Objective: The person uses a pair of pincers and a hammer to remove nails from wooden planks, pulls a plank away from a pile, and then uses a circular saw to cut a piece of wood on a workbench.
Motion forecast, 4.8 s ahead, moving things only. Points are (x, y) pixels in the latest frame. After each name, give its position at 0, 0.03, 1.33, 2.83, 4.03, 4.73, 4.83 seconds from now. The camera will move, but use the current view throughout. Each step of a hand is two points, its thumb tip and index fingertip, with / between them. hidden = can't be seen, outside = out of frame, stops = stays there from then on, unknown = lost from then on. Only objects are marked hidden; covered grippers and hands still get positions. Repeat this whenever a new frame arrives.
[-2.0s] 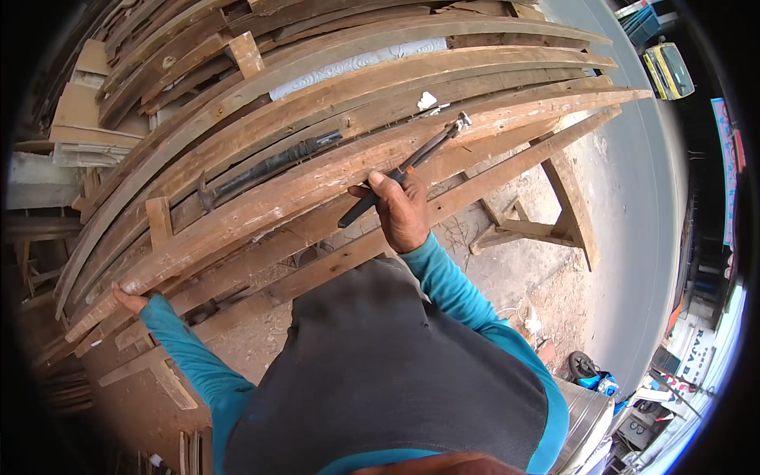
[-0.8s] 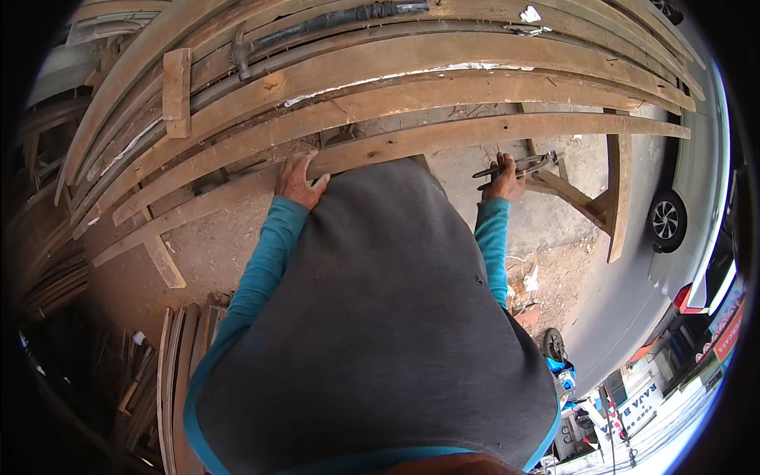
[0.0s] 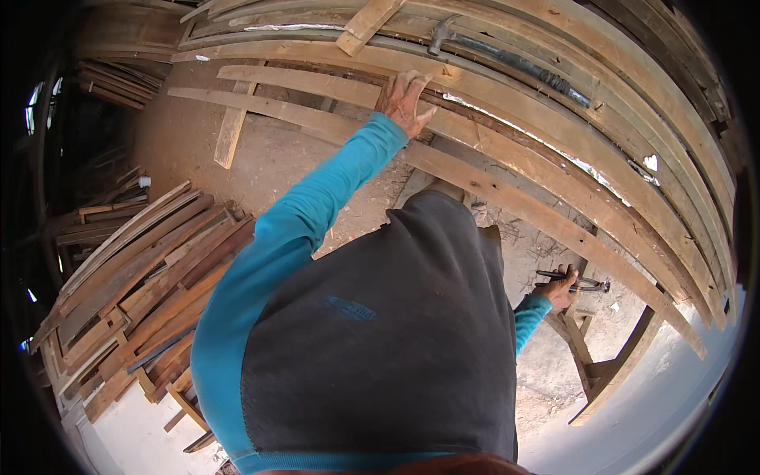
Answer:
metal pincers: (575, 281) (576, 281) (575, 206) (523, 281) (529, 172) (497, 149) (497, 149)
long wooden plank with white paint marks: (475, 88) (475, 88) (510, 137) (454, 209) (387, 205) (434, 226) (434, 226)
short wooden block: hidden hidden hidden (712, 335) (634, 423) (679, 371) (679, 371)
left hand: (430, 115)/(428, 79) (428, 107)/(426, 71) (386, 111)/(415, 89) (369, 185)/(385, 160) (394, 220)/(409, 206) (424, 51)/(424, 53) (429, 34)/(436, 44)
right hand: (579, 268)/(575, 267) (582, 269)/(577, 267) (587, 186)/(580, 191) (542, 280)/(534, 277) (511, 197)/(531, 180) (459, 182)/(478, 162) (442, 195)/(462, 178)

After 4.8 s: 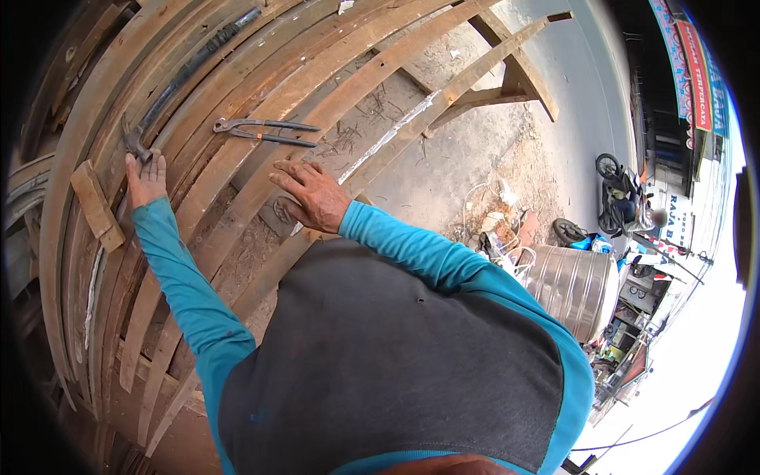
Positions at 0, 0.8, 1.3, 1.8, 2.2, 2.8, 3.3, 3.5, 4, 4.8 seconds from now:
claw hammer: (184, 75) (448, 206) (486, 181) (512, 241) (502, 202) (479, 122) (499, 107) (518, 108) (489, 132) (536, 100)
long wooden plank with white paint marks: (311, 228) (311, 228) (374, 146) (344, 156) (331, 181) (342, 175) (333, 181) (330, 180) stops
short wooden block: (559, 17) (597, 54) (607, 67) hidden hidden hidden hidden (566, 40) (566, 37) (561, 34)
left hand: (130, 155)/(142, 151) (434, 271)/(384, 234) (399, 156)/(376, 114) (367, 167)/(344, 147) (344, 174)/(327, 173) (359, 194)/(340, 172) (355, 196)/(336, 176) (351, 196)/(332, 178) (353, 192)/(334, 170) (351, 202)/(329, 181)
right hand: (287, 202)/(276, 175) (422, 252)/(446, 176) (487, 204)/(485, 208) (509, 243)/(506, 241) (509, 204)/(506, 200) (491, 111)/(491, 115) (508, 115)/(507, 122) (531, 106)/(525, 115) (495, 125)/(492, 133) (536, 115)/(533, 122)

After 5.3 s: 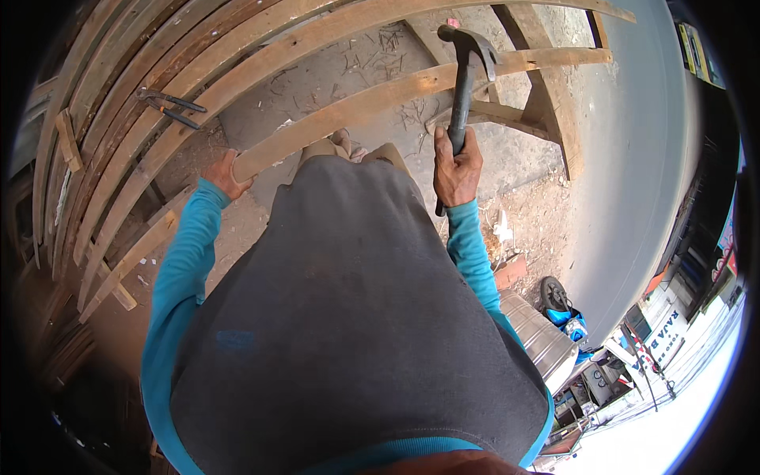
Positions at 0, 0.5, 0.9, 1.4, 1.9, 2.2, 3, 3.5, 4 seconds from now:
claw hammer: (458, 113) (459, 120) (613, 137) (592, 114) (624, 156) (543, 107) (625, 143) (657, 179) (662, 180)
long wooden plank with white paint marks: (264, 154) (284, 145) (353, 104) (358, 100) (366, 100) stops
short wooden block: (597, 30) (608, 46) (614, 48) (614, 50) (613, 49) (618, 49) (613, 48) stops
left hand: (250, 178)/(238, 156) (256, 175)/(243, 137) (391, 111)/(378, 71) (393, 110)/(371, 85) (390, 111)/(372, 86) (392, 98)/(372, 73) (390, 107)/(370, 81) stops
right hand: (442, 135)/(449, 145) (453, 141)/(459, 150) (578, 127)/(575, 133) (568, 123)/(571, 128) (589, 139)/(586, 141) (537, 129)/(543, 131) (598, 125)/(591, 130) (636, 143)/(622, 149) (638, 145)/(628, 152)

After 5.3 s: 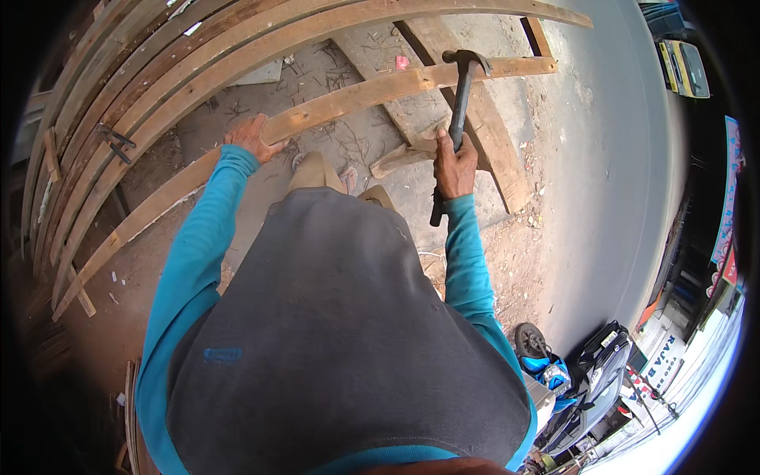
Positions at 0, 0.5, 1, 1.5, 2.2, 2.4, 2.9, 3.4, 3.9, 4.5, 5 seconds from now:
claw hammer: (457, 125) (408, 136) (429, 152) (502, 138) (556, 136) (516, 127) (533, 128) (544, 155) (543, 167) (549, 128) (532, 133)
long wooden plank with white paint marks: (264, 134) (266, 139) (272, 131) (329, 105) (324, 102) (325, 103) (337, 100) (342, 102) (356, 104) (367, 112) (371, 127)
short wooden block: (536, 37) (539, 35) (541, 34) (543, 41) (529, 39) (531, 41) (536, 43) (530, 41) (530, 48) (545, 54) (564, 88)
left hand: (281, 145)/(263, 122) (282, 148)/(266, 127) (315, 131)/(307, 90) (383, 108)/(370, 76) (368, 109)/(350, 78) (368, 108)/(349, 82) (373, 111)/(359, 86) (360, 113)/(361, 77) (366, 122)/(366, 88) (386, 129)/(363, 107) (383, 138)/(364, 123)
right hand: (442, 132)/(448, 143) (395, 145)/(407, 154) (417, 154)/(418, 170) (497, 135)/(492, 145) (550, 125)/(547, 131) (515, 128)/(514, 135) (522, 128)/(521, 134) (538, 146)/(537, 153) (539, 159)/(535, 165) (540, 135)/(538, 138) (543, 140)/(553, 141)

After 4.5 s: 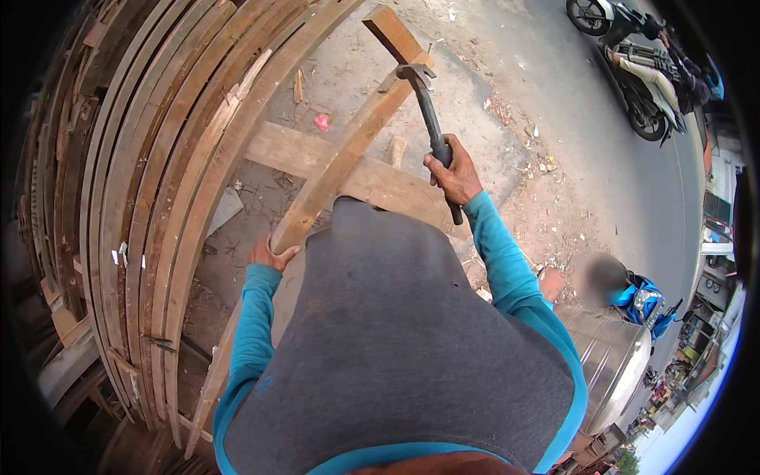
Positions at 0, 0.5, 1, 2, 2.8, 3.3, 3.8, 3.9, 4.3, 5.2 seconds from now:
claw hammer: (436, 137) (413, 168) (411, 196) (442, 186) (462, 93) (478, 86) (488, 95) (491, 98) (529, 116) (472, 48)
long wooden plank with white paint marks: (278, 247) (291, 253) (290, 252) (295, 245) (292, 254) (293, 259) (295, 254) (294, 256) (298, 253) (309, 252)
short wooden block: (393, 34) (442, 52) (438, 48) (448, 41) (455, 45) (448, 56) (455, 50) stops
left hand: (298, 251)/(276, 241) (306, 253)/(284, 253) (305, 249)/(282, 249) (308, 247)/(288, 242) (307, 257)/(284, 250) (307, 260)/(284, 255) (307, 259)/(285, 255) (305, 260)/(284, 255) (309, 259)/(290, 250) (313, 260)/(295, 250)
right hand: (427, 158)/(432, 156) (429, 165)/(445, 153) (428, 182)/(447, 162) (453, 165)/(472, 141) (473, 120)/(488, 122) (477, 117)/(481, 127) (482, 101)/(475, 113) (486, 106)/(481, 106) (518, 123)/(508, 101) outside/(489, 4)

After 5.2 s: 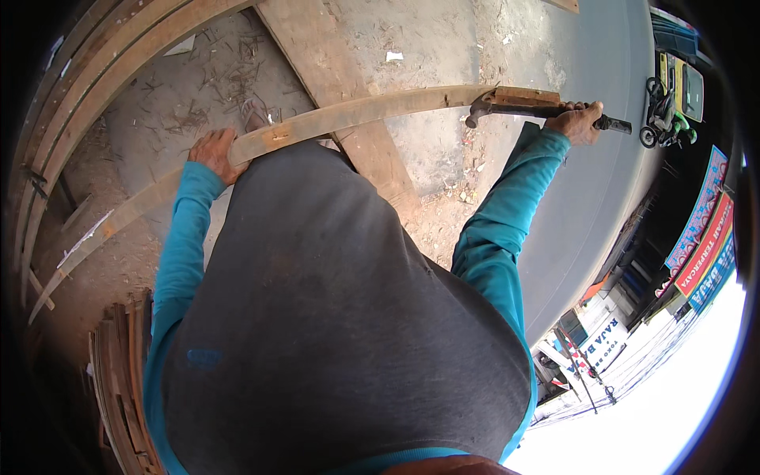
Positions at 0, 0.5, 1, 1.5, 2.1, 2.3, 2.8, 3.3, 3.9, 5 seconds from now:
claw hammer: (540, 112) (543, 109) (532, 125) (476, 205) (427, 240) (418, 234) (410, 227) (510, 212) (536, 173) (457, 224)
long wooden plank with white paint marks: (243, 150) (241, 149) (235, 151) (265, 139) (381, 107) (411, 99) (393, 111) (341, 112) (280, 116) (254, 134)
short wooden block: (525, 97) (526, 96) (523, 97) (523, 101) (515, 74) (512, 75) (501, 75) (504, 83) (481, 75) (390, 51)
left hand: (242, 159)/(231, 138) (239, 162)/(229, 140) (233, 163)/(227, 143) (296, 129)/(285, 85) (521, 100)/(532, 73) (514, 99)/(530, 75) (502, 98)/(521, 79) (361, 117)/(376, 69) (285, 127)/(283, 104) (297, 101)/(271, 54)
right hand: (597, 104)/(587, 108) (602, 101)/(593, 104) (571, 114)/(554, 116) (520, 218)/(506, 206) (411, 280)/(421, 257) (413, 274)/(415, 254) (411, 247)/(417, 220) (509, 212)/(499, 210) (527, 178)/(523, 178) (441, 232)/(437, 236)

